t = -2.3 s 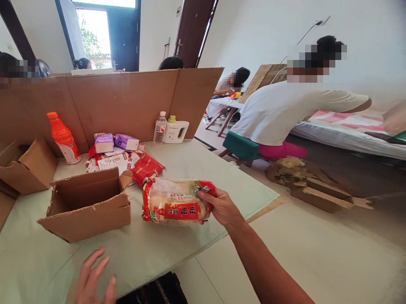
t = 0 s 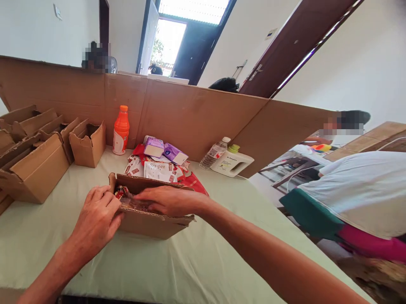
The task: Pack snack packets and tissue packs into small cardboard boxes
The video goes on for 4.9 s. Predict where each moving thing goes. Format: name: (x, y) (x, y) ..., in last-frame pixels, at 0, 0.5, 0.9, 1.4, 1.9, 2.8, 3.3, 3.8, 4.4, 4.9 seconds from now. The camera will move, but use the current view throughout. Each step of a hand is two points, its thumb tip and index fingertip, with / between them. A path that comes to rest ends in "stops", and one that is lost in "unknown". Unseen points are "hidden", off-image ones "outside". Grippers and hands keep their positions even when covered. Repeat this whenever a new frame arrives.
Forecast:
small cardboard box: (151, 209) (154, 205) (159, 202) (164, 204) (164, 200) (154, 202) (161, 217) (321, 281) (317, 179) (292, 174)
clear and red snack bag: (130, 201) (134, 199) (155, 200) (155, 200) hidden hidden hidden hidden hidden hidden
left hand: (118, 210)/(120, 212) (122, 209)/(123, 206) (125, 208)/(128, 199) (125, 208)/(128, 200) (126, 192)/(126, 177) (119, 194)/(126, 192) (115, 199)/(123, 197) (187, 254)/(194, 228) unknown
right hand: (148, 209)/(130, 204) (151, 207)/(138, 209) (189, 189)/(176, 187) (187, 200)/(172, 192) (191, 188)/(179, 179) (161, 225)/(148, 194) (167, 238)/(146, 208) outside/(240, 252) (278, 180)/(281, 170) (258, 193)/(252, 187)

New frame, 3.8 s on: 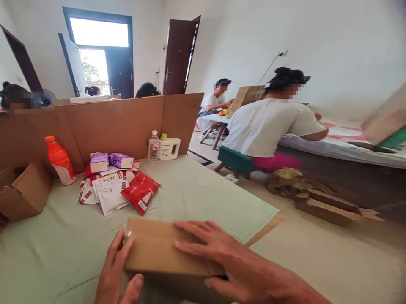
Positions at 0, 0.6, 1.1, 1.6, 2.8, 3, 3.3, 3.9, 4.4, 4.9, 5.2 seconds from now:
small cardboard box: (173, 258) (197, 158) (174, 167) stops
small cardboard box with taped flaps: (24, 193) (24, 193) (24, 193) (30, 197) (107, 251) (92, 249) (95, 247) (107, 261) (107, 251) (106, 254) (113, 262)
red snack packet: (140, 192) (140, 192) (140, 192) (140, 192) (141, 190) (158, 188) (160, 220) (165, 231) (169, 188) (123, 165) (77, 259)
right hand: (215, 276)/(174, 244) (196, 160)/(196, 152) (184, 178)/(182, 173) (164, 238)/(157, 230) (141, 202)/(137, 189) (161, 194)/(161, 183) (181, 209)/(184, 199) (156, 223)/(161, 220) (167, 189)/(174, 186) (120, 193)/(126, 185) (95, 245)/(97, 252)

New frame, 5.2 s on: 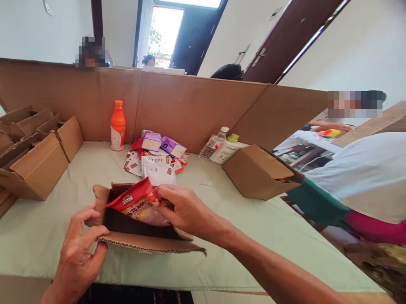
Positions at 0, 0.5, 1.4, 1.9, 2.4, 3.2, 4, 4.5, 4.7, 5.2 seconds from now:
small cardboard box with taped flaps: (145, 221) (153, 221) (152, 222) (153, 220) (154, 222) (155, 226) (152, 222) (154, 227) stops
red snack packet: (141, 205) (132, 219) (155, 231) stops
white snack pouch: (158, 170) (158, 170) (160, 170) (167, 188) (232, 157) (152, 208) (152, 208) hidden hidden hidden
white snack pouch: hidden hidden hidden (157, 167) (157, 167) (157, 167) (178, 157) (155, 208) (135, 215) (143, 217)
left hand: (97, 232)/(108, 233) (103, 228)/(113, 231) (122, 244)/(140, 235) (121, 246)/(137, 231) unknown
right hand: (158, 203)/(161, 209) (151, 220)/(150, 226) (167, 169)/(161, 162) (170, 186)/(167, 184) (225, 171)/(236, 171) (161, 175)/(154, 180) (181, 158)/(180, 161) (188, 204)/(166, 214) (158, 220)/(150, 222) (160, 217)/(142, 208)

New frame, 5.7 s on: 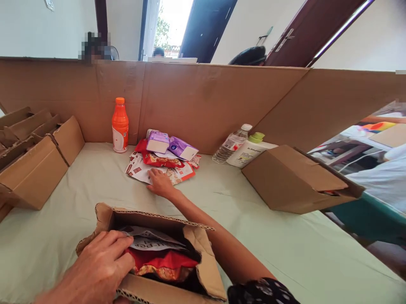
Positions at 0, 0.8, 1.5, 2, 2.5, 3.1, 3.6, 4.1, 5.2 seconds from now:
small cardboard box with taped flaps: (155, 258) (157, 254) (157, 258) (157, 251) (157, 262) (160, 257) (160, 258) (155, 250) (210, 247)
white snack pouch: (143, 171) (240, 202) (136, 237) (138, 237) (148, 235) (148, 235) (148, 235) hidden hidden
left hand: (107, 295)/(134, 271) (117, 287)/(133, 274) (115, 289)/(130, 280) (115, 285)/(128, 278) (95, 271)/(99, 248) (106, 262)/(108, 237) (110, 253)/(109, 229) (114, 243)/(120, 226) (159, 240)/(168, 219)
right hand: (149, 184)/(148, 173) (248, 218)/(245, 225) (151, 234)/(139, 232) (152, 235)/(145, 240) (211, 251)/(191, 244) (196, 222)/(189, 206) (203, 227)/(190, 199) (191, 283)/(182, 248) (265, 298)/(258, 250)

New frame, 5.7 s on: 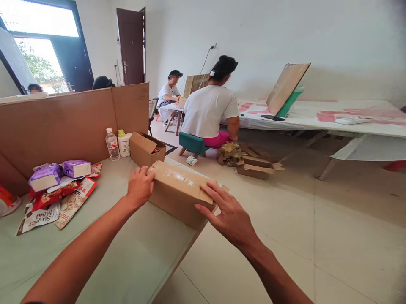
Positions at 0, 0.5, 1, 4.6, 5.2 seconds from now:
small cardboard box with taped flaps: (181, 193) (186, 176) (184, 180) stops
purple tissue pack: (45, 177) (45, 177) (45, 177) (16, 274) outside
left hand: (153, 184)/(155, 177) (158, 202)/(161, 183) (83, 285)/(89, 264) outside outside
right hand: (197, 203)/(198, 187) (197, 181)/(202, 171) (194, 217)/(202, 197) outside/(20, 253) outside

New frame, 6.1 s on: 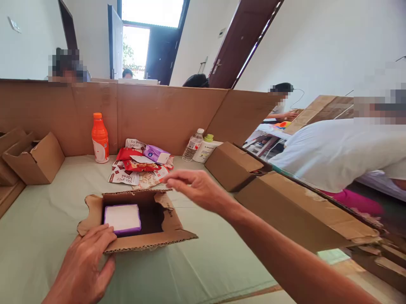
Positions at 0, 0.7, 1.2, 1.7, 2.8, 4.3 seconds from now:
small cardboard box with torn flaps: (134, 223) (137, 223) (139, 224) (135, 231) (131, 228) (136, 224)
purple tissue pack: (157, 155) (155, 153) (178, 153) (159, 209) (130, 212) (132, 210)
right hand: (166, 182)/(161, 186) (155, 156)/(162, 151) (188, 155)/(184, 154) (173, 203)/(158, 199) (147, 232)/(139, 200) (181, 212)/(182, 217)

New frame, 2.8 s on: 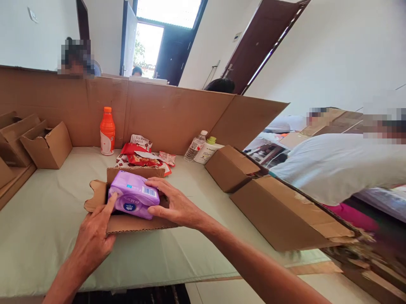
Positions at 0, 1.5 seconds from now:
right hand: (148, 209)/(142, 185) (178, 198)/(179, 204)

